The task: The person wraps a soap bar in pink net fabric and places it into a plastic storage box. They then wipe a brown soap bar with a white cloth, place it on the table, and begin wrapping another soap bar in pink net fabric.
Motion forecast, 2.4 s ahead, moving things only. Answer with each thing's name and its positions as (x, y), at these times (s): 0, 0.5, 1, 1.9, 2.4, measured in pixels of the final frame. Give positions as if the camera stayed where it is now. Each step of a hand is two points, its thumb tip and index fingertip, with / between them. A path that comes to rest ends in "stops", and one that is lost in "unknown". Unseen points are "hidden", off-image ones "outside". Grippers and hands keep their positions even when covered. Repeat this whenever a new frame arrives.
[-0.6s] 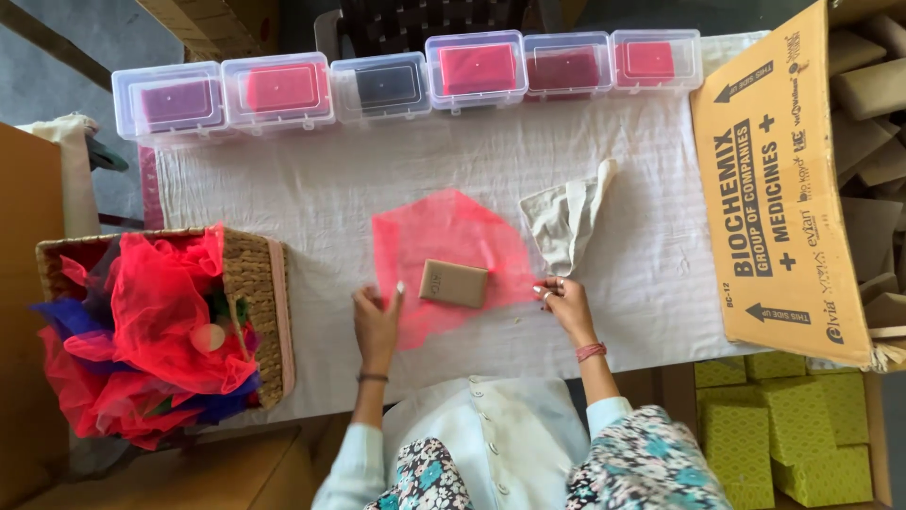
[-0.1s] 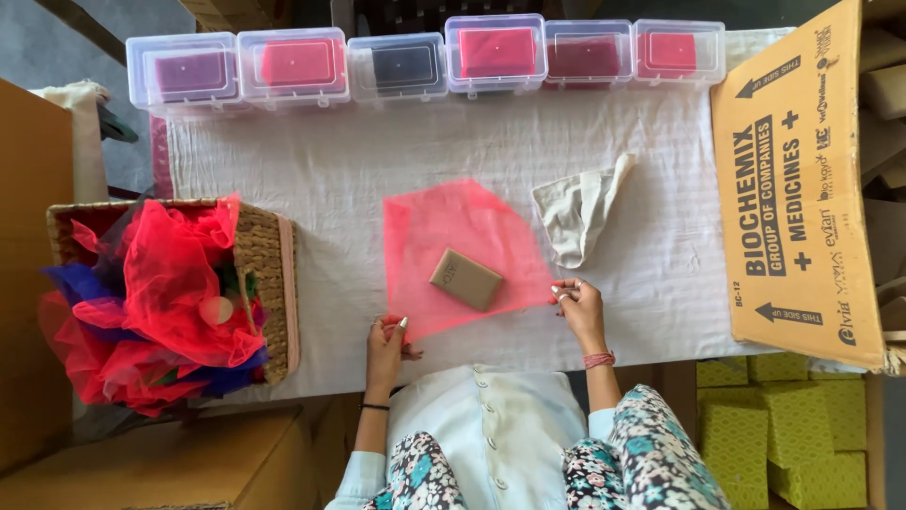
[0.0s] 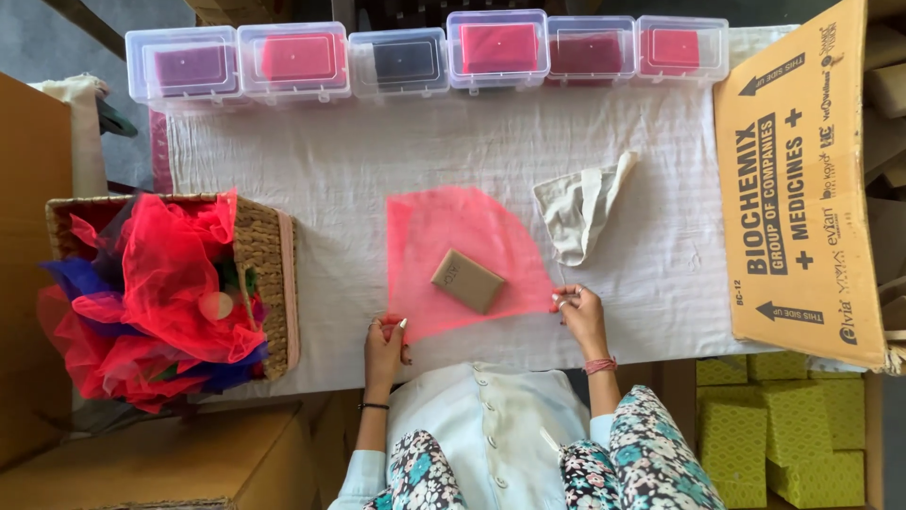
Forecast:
pink net fabric: (466, 259) (463, 272) (459, 269) (462, 272) (479, 226)
brown soap bar: (469, 280) (469, 288) (471, 290) (479, 248) (479, 248)
left hand: (404, 323)/(399, 323) (446, 323)/(427, 285) (442, 327)/(418, 285) (407, 235)/(389, 227) (411, 177)/(403, 173)
right hand: (555, 296)/(555, 292) (467, 320)/(486, 269) (477, 316)/(495, 269) (503, 229)/(505, 223) (538, 178)/(545, 174)

